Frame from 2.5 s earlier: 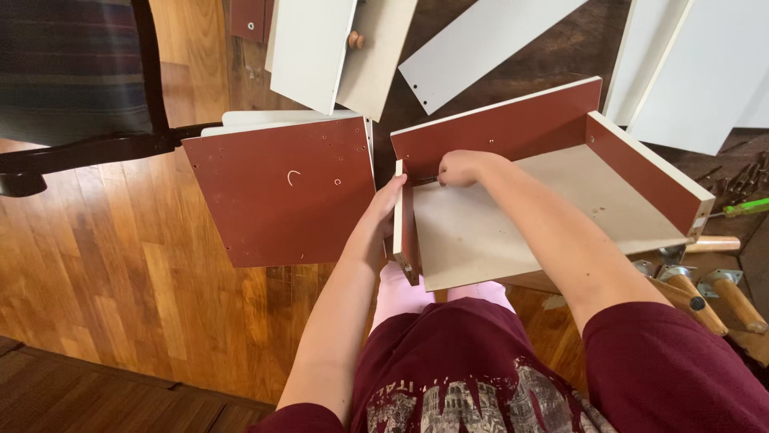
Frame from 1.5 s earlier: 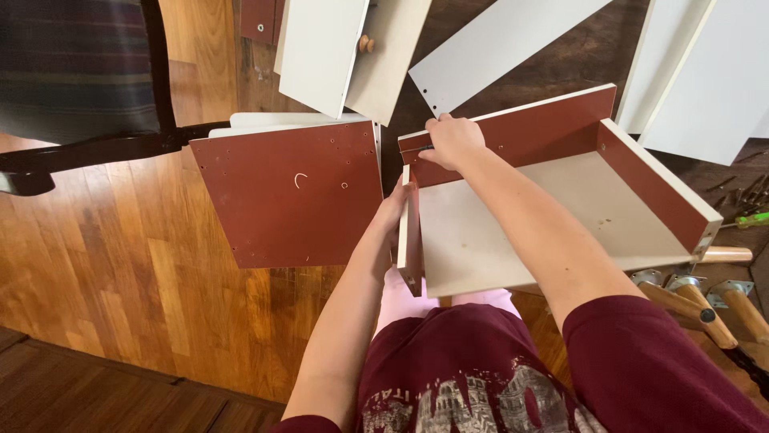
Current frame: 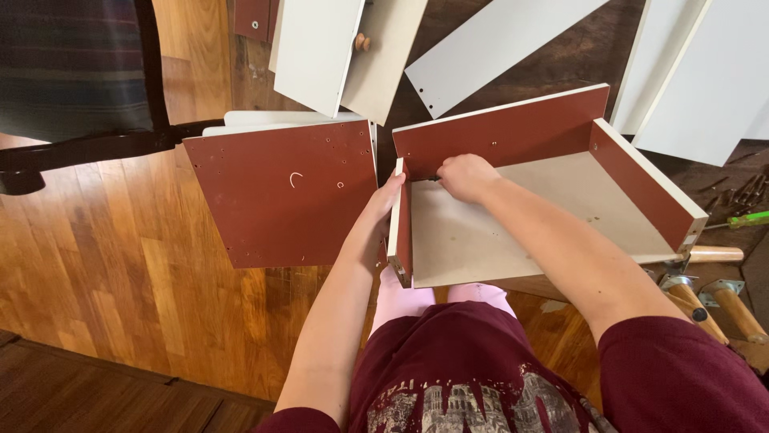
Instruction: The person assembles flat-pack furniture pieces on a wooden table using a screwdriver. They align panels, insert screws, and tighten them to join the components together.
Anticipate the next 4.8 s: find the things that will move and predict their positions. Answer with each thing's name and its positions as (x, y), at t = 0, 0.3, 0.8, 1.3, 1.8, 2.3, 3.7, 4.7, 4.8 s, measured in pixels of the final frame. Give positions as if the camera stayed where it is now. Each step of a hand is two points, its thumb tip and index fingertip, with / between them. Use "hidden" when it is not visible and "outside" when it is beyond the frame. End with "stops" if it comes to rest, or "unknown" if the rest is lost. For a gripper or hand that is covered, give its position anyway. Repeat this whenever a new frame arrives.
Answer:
red and white drawer front with knob: (501, 135) (501, 135) (501, 135) (501, 135) (501, 135) (501, 135) (495, 147) stops
red drawer side panel: (400, 225) (401, 224) (402, 227) (399, 227) (399, 227) (398, 228) (384, 239) (381, 235) (383, 230)
black screwdriver: (434, 178) (434, 177) (432, 182) (428, 180) (429, 178) (429, 179) (426, 135) (426, 142) (426, 166)
left hand: (403, 175)/(407, 164) (403, 173)/(408, 164) (406, 177)/(409, 164) (401, 181)/(403, 170) (403, 178)/(407, 166) (401, 177)/(406, 165) (396, 193)/(400, 177) (389, 187)/(395, 173) (393, 184)/(399, 169)
right hand: (444, 184)/(448, 182) (443, 181)/(447, 179) (434, 182)/(445, 184) (433, 179)/(445, 182) (432, 182)/(439, 180) (431, 183)/(437, 176) (425, 150)/(444, 135) (428, 161)/(438, 137) (433, 166)/(439, 159)

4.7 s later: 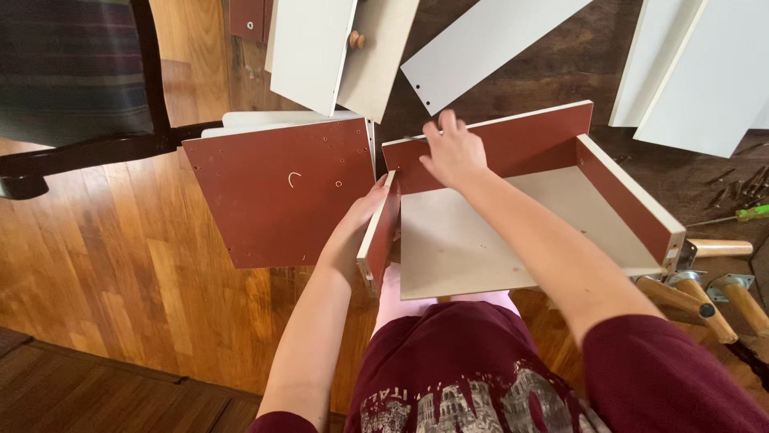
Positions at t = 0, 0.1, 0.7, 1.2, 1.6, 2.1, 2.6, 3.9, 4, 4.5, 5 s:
red drawer side panel: (380, 233) (382, 229) (382, 230) (384, 228) (384, 229) (385, 228) (383, 227) (492, 60) (490, 56) (515, 30) (515, 30)
red drawer side panel: (628, 202) (628, 202) (628, 202) (628, 202) (628, 202) (628, 202) (628, 202) (628, 202) (628, 202) (628, 202) (633, 172)
black screwdriver: (423, 140) (423, 164) (422, 186) (418, 191) (422, 185) (420, 189) (417, 177) (499, 111) (509, 74) (520, 130) (526, 158)
left hand: (387, 185)/(393, 171) (391, 182)/(398, 167) (388, 183)/(395, 169) (390, 182)/(395, 168) (389, 181)/(395, 167) (392, 185)/(399, 169) (389, 181)/(392, 166) (432, 89)/(434, 76) (427, 82)/(429, 70) (509, 154)/(515, 126) (512, 168)/(522, 153)
right hand: (425, 159)/(434, 134) (430, 164)/(436, 157) (426, 191)/(426, 188) (419, 187)/(424, 198) (421, 193)/(422, 185) (421, 188)/(426, 191) (429, 182)/(420, 176) (497, 64)/(489, 74) (494, 78)/(496, 90) (519, 125)/(518, 126) (629, 207)/(659, 182)

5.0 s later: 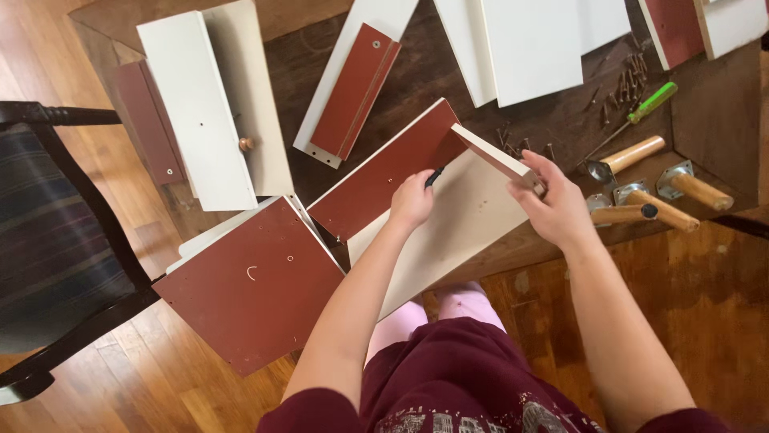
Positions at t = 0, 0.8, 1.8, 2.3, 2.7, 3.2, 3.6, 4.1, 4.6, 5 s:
left hand: (429, 187)/(432, 171) (429, 184)/(434, 166) (434, 177)/(435, 167) (431, 175)/(437, 169) (435, 181)/(426, 173) (434, 178)/(436, 179) (431, 179)/(436, 181) (427, 171)/(433, 171) (434, 176)/(435, 173) (439, 173)/(438, 170)
right hand: (511, 184)/(527, 153) (508, 178)/(510, 159) (504, 182)/(506, 162) (503, 181)/(507, 162) (505, 181)/(507, 162) (502, 182)/(505, 162) (506, 177)/(509, 157) (520, 180)/(517, 161) (512, 165)/(514, 141) (507, 170)/(507, 146)

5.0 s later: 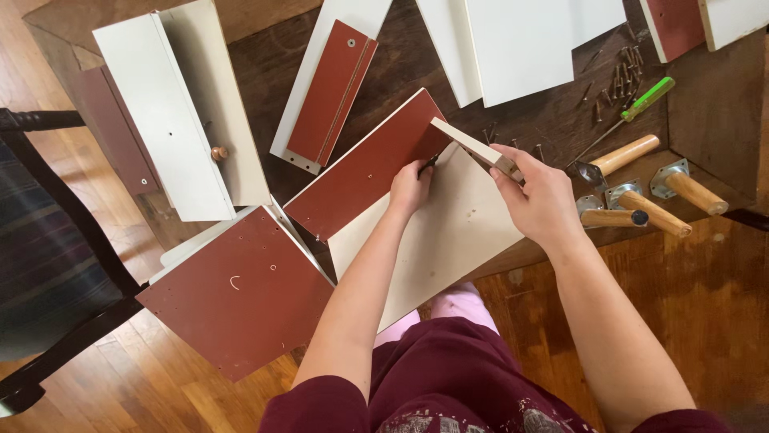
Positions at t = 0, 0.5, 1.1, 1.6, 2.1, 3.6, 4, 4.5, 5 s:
red drawer side panel: (476, 148) (467, 162) (463, 154) (454, 137) (456, 127) (454, 146) (454, 145) (449, 149) (459, 152)
beige drawer bottom board: (427, 235) (411, 254) (397, 266) (333, 21) (310, 26) (321, 63) stops
black screwdriver: (430, 162) (439, 240) (360, 225) (387, 28) (372, 49) (420, 163) stops
left hand: (430, 167)/(429, 163) (429, 286)/(423, 240) (340, 247)/(353, 222) (370, 64)/(380, 29) (362, 69)/(358, 52) (418, 167)/(413, 160) (423, 166)/(423, 163) (423, 167)/(420, 157) (421, 162)/(418, 152)
right hand: (494, 173)/(495, 146) (479, 160)/(481, 136) (474, 143)/(477, 131) (473, 142)/(477, 118) (481, 160)/(485, 132) (473, 136)/(484, 131) (470, 139)/(482, 132) (460, 140)/(472, 131) (485, 152)/(497, 137)

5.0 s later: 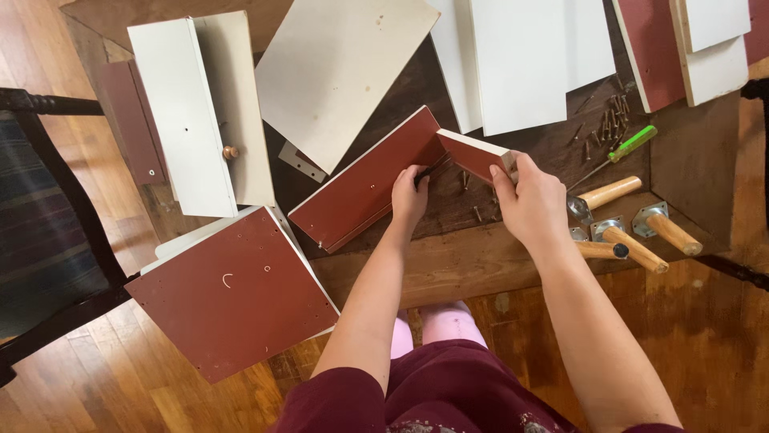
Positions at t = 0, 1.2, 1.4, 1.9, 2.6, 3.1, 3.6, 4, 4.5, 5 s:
red and white drawer front with knob: (370, 179) (370, 179) (370, 179) (370, 179) (370, 179) (367, 160) (390, 161) (401, 140) (398, 171) (411, 265)
red drawer side panel: (476, 158) (449, 59) (459, 83) (360, 66) (347, 109) stops
beige drawer bottom board: (344, 70) (339, 37) (340, 33) (324, 3) (322, 26) (312, 28) stops
black screwdriver: (425, 172) (351, 140) (357, 126) (340, 120) (356, 139) (366, 172) (377, 188) (386, 184) (430, 160) (492, 201)
left hand: (425, 175)/(423, 165) (355, 156)/(337, 140) (350, 140)/(340, 128) (333, 129)/(326, 111) (348, 148)/(340, 137) (364, 175)/(357, 172) (374, 196)/(375, 182) (395, 191)/(388, 171) (378, 182)/(370, 162) (385, 188)/(315, 132)
right hand: (493, 167)/(505, 154) (478, 145)/(473, 127) (458, 155)/(463, 141) (340, 130)/(346, 123) (432, 183)/(437, 182) (398, 189)/(396, 189) (404, 179)/(406, 173) (393, 159)/(401, 149) (471, 117)/(435, 130) (455, 221)/(467, 212)

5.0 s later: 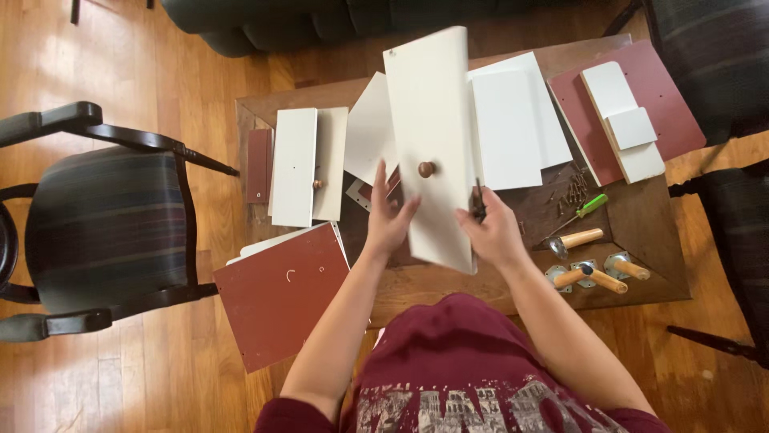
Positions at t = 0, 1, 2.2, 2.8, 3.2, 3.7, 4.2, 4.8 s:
red and white drawer front with knob: (433, 154) (428, 176) (457, 185) (442, 178) stops
left hand: (417, 199)/(381, 167) (420, 183)/(444, 173) (443, 177)/(445, 194) (430, 173)/(442, 186) (429, 171)/(440, 185) (428, 170)/(439, 190) (429, 169)/(437, 196) (432, 169)/(442, 189)
right hand: (457, 212)/(465, 212) (474, 207)/(468, 196) (482, 211)/(482, 203) (483, 212)/(485, 199) (485, 214)/(485, 202) (482, 211)/(482, 207) stops

